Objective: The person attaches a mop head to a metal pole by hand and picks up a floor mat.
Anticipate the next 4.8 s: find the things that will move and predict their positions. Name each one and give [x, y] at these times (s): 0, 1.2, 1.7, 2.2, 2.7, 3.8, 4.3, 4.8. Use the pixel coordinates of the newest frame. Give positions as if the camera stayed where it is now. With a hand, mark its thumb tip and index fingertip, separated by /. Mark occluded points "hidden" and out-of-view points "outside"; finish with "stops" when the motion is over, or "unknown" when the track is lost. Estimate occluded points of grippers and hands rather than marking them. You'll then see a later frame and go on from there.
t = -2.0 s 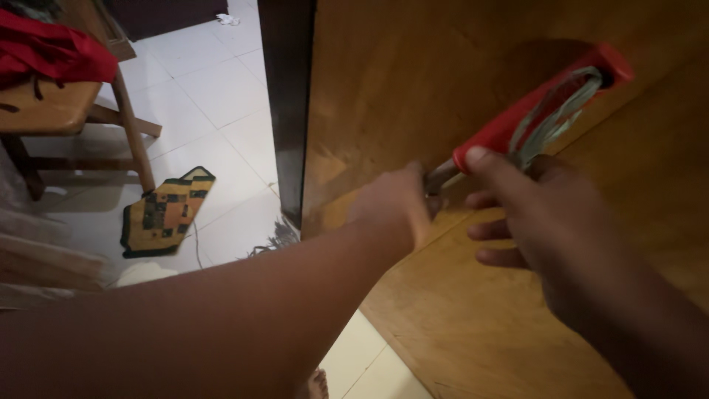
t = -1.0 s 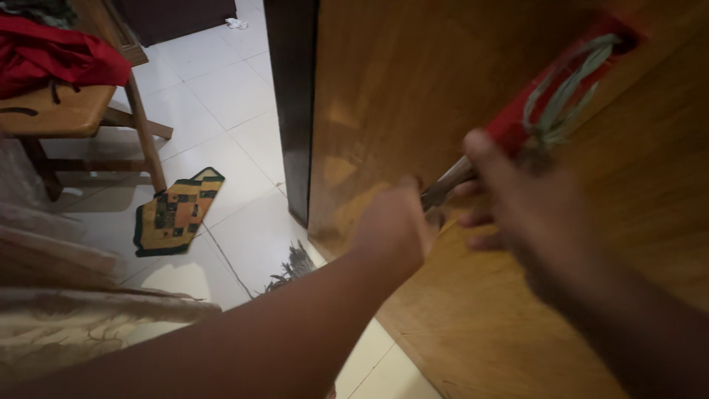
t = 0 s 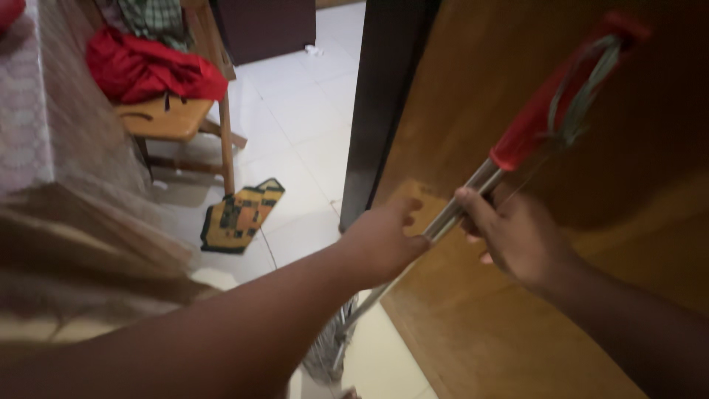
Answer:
string mop with metal pole and red grip: [443, 222] [450, 218] [422, 290] stops
left hand: [427, 244]/[414, 203] [509, 204]/[479, 163] [368, 201]/[335, 168] [225, 215]/[202, 202] [169, 228]/[154, 222] [225, 249]/[212, 251] [240, 270]/[225, 269] [250, 316]/[238, 317]
right hand: [459, 188]/[461, 212] [460, 218]/[471, 225] [376, 259]/[387, 265] [298, 212]/[310, 211] [264, 201]/[277, 202] [290, 209]/[296, 214] [270, 235]/[277, 239] [215, 235]/[218, 234]

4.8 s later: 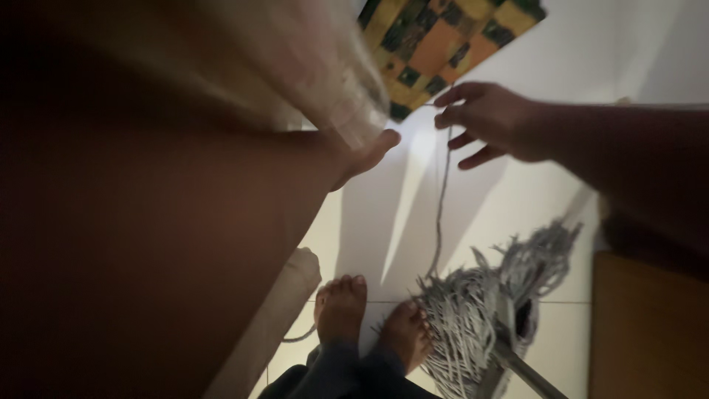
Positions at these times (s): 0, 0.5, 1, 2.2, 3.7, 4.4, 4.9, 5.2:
yellow and green patterned floor mat: [443, 44] [405, 70] [383, 72] outside outside [373, 285] [444, 220] [444, 220]
left hand: [384, 258]/[369, 238] [368, 294]/[364, 289] [365, 230]/[357, 217] [497, 338]/[472, 293] [228, 327]/[247, 296] [382, 329]/[385, 317] [388, 316]/[390, 304] [395, 320]/[396, 310]
right hand: [436, 113]/[436, 108] [396, 125]/[401, 98] [395, 104]/[394, 91] [596, 259]/[562, 259] outside [655, 362]/[625, 245] outside/[525, 353] outside/[587, 382]

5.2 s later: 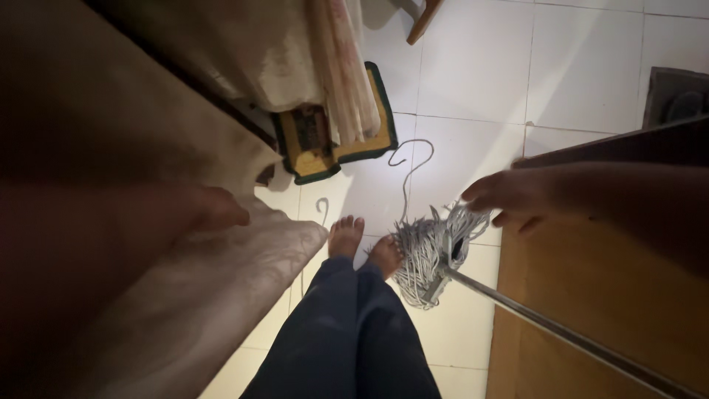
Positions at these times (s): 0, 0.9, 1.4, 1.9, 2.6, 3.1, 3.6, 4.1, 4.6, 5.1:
string mop with metal pole and red grip: [526, 315] [526, 315] [526, 315] [584, 327] [490, 396] outside outside outside [440, 340] outside
left hand: [359, 222]/[360, 214] [324, 118]/[306, 107] [383, 151]/[389, 144] [449, 50]/[413, 85] [416, 185]/[399, 176] outside outside outside/[372, 385] [401, 366]/[449, 312] outside/[422, 386]
right hand: [469, 210]/[464, 197] [483, 180]/[474, 172] [377, 191]/[390, 184] [405, 198]/[407, 201] outside outside unknown

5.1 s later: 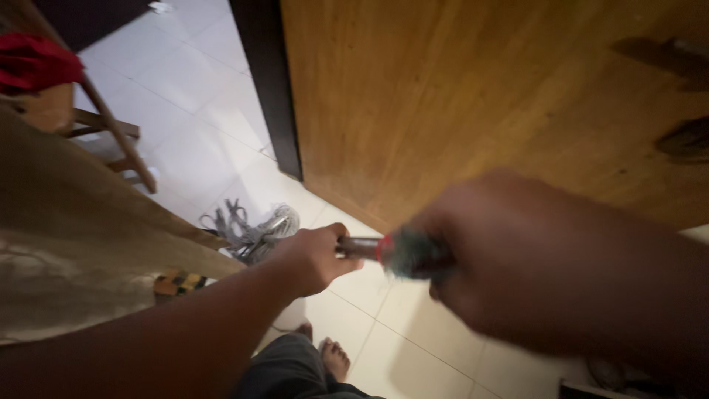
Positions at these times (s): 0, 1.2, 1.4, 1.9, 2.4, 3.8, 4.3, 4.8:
string mop with metal pole and red grip: [354, 246] [372, 274] [390, 269] [298, 251] [236, 203] [214, 141] [207, 93] [177, 67]
left hand: [363, 261]/[347, 246] [372, 286]/[359, 273] [388, 282]/[376, 274] [299, 282]/[296, 238] [261, 238]/[237, 194] [231, 156]/[220, 134] [189, 77]/[187, 76] [172, 53]/[167, 55]
right hand: [448, 291]/[430, 298] [461, 323]/[435, 281] [517, 331]/[491, 292] [348, 297]/[348, 284] [247, 214]/[251, 208] [193, 85]/[217, 97] [179, 23]/[196, 21] outside

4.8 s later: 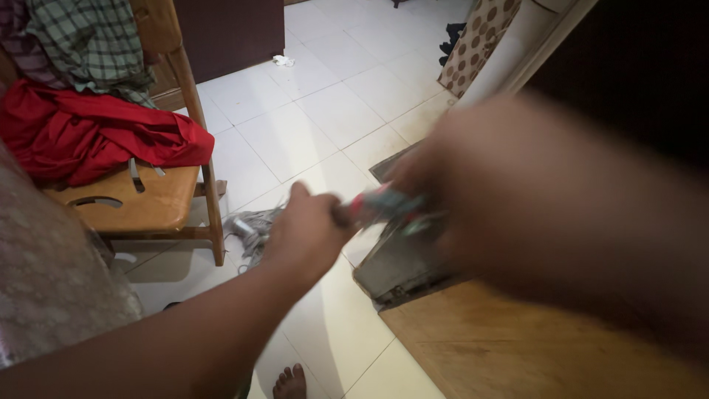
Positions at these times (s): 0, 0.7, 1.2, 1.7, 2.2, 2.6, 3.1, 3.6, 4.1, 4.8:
string mop with metal pole and red grip: [338, 214] [347, 245] [435, 307] [430, 337] [370, 282] [332, 215] [294, 131] [265, 48] [246, 13] [236, 10]
wooden folding chair draped with clothes: [138, 183] [138, 183] [138, 183] [138, 183] [138, 183] [138, 183] [138, 183] [138, 183] [138, 183] [157, 185]
left hand: [357, 224]/[345, 217] [361, 251]/[340, 246] [416, 309]/[413, 295] [408, 342]/[406, 322] [367, 296]/[357, 287] [333, 245]/[332, 223] [256, 184]/[258, 159] [146, 48]/[122, 28] [128, 11]/[91, 4] [183, 10]/outside
right hand: [449, 232]/[409, 217] [363, 248]/[373, 246] [532, 359]/[526, 351] outside [420, 365]/[410, 356] [346, 222]/[362, 229] [354, 108]/[357, 97] outside outside outside

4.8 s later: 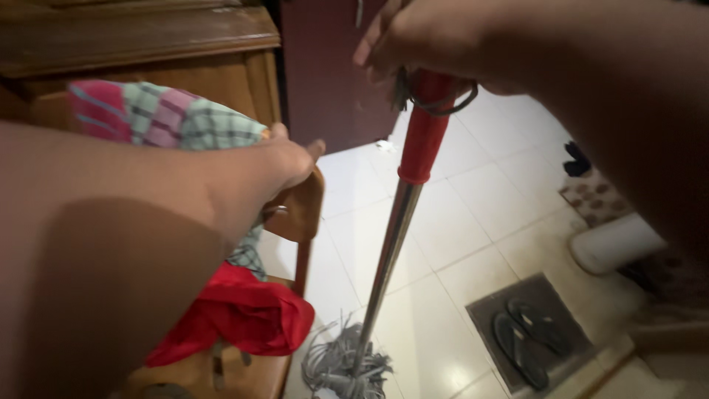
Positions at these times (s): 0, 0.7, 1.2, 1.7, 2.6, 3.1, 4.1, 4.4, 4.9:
string mop with metal pole and red grip: [395, 233] [406, 266] [425, 331] outside outside outside outside outside outside
wooden folding chair draped with clothes: [238, 283] [220, 301] [177, 358] [170, 370] outside stops
left hand: [315, 151]/[284, 124] [283, 232]/[264, 206] [195, 334]/[208, 288] [210, 327]/[207, 295] outside outside outside outside outside
right hand: [374, 67]/[366, 63] [405, 84]/[393, 77] [396, 144]/[379, 135] [515, 271]/[491, 234] unknown

